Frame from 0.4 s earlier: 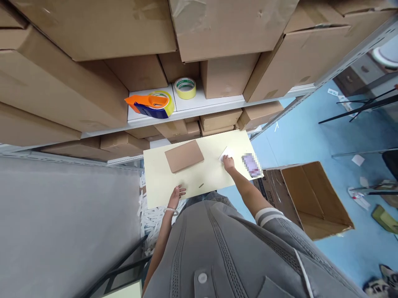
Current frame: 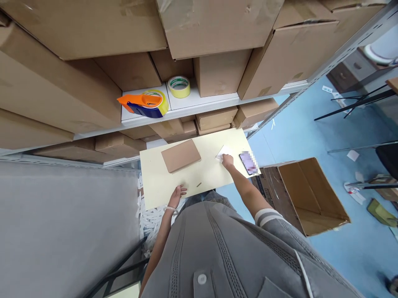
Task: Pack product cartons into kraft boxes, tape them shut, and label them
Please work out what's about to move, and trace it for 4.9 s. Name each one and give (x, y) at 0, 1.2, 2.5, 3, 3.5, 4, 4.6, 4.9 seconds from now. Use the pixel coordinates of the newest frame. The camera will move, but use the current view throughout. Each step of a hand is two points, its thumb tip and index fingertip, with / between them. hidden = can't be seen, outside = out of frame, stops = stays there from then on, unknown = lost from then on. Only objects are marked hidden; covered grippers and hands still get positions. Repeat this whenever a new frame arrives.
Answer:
white adhesive label: hidden hidden (205, 184) (189, 175) (173, 183) (166, 193) stops
stack of white labels: (223, 153) (216, 160) (223, 159) (218, 160) stops
left hand: (179, 184)/(184, 186) (214, 167)/(212, 163) (204, 175)/(208, 173) (186, 165)/(190, 161) (168, 171)/(174, 165) (160, 178)/(168, 172) (165, 180)/(172, 173) (164, 180)/(172, 175)
right hand: (225, 161)/(222, 158) (225, 171)/(224, 164) (214, 160)/(214, 162) (205, 162)/(202, 164) (187, 168)/(188, 173) (180, 176)/(183, 175) (186, 178)/(188, 179) (187, 183)/(187, 183)

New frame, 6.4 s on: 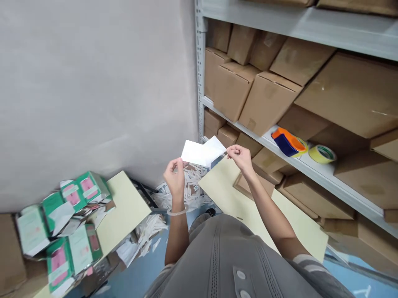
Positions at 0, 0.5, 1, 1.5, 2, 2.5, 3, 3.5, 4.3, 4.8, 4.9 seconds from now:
flat kraft box: (256, 186) (256, 186) (256, 186) (256, 186) (256, 186) (256, 186) (256, 186) (258, 181) (272, 192) (308, 216) (310, 213)
white adhesive label: (195, 153) (135, 178) (204, 150) (285, 176) (289, 178) (268, 176) (267, 176) (264, 178) (275, 192) (312, 217) (314, 214)
label backing paper: (215, 148) (206, 150) hidden hidden hidden hidden hidden hidden hidden hidden hidden
left hand: (181, 161)/(183, 162) (133, 181)/(137, 181) (202, 160)/(203, 160) (263, 181)/(263, 178) (263, 174)/(259, 176) (253, 177)/(251, 178) (252, 178)/(246, 176) (250, 180)/(240, 174) (264, 188)/(254, 182) unknown
right hand: (229, 153)/(227, 154) (211, 148)/(208, 149) (226, 160)/(222, 159) (275, 178)/(270, 178) (284, 190)/(281, 189) (268, 189)/(268, 191) (266, 190)/(268, 192) (264, 190)/(270, 196) (277, 205)/(280, 211) (317, 229)/(321, 235) (315, 227)/(318, 232)

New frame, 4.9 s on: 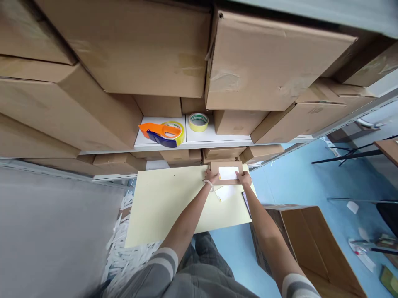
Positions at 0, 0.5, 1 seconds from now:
flat kraft box: (226, 173) (225, 173) (219, 178)
left hand: (219, 175)/(211, 172) (214, 176)/(207, 174) (160, 245)/(157, 242)
right hand: (237, 173)/(240, 174) (236, 173)/(241, 173) (198, 226)/(197, 224)

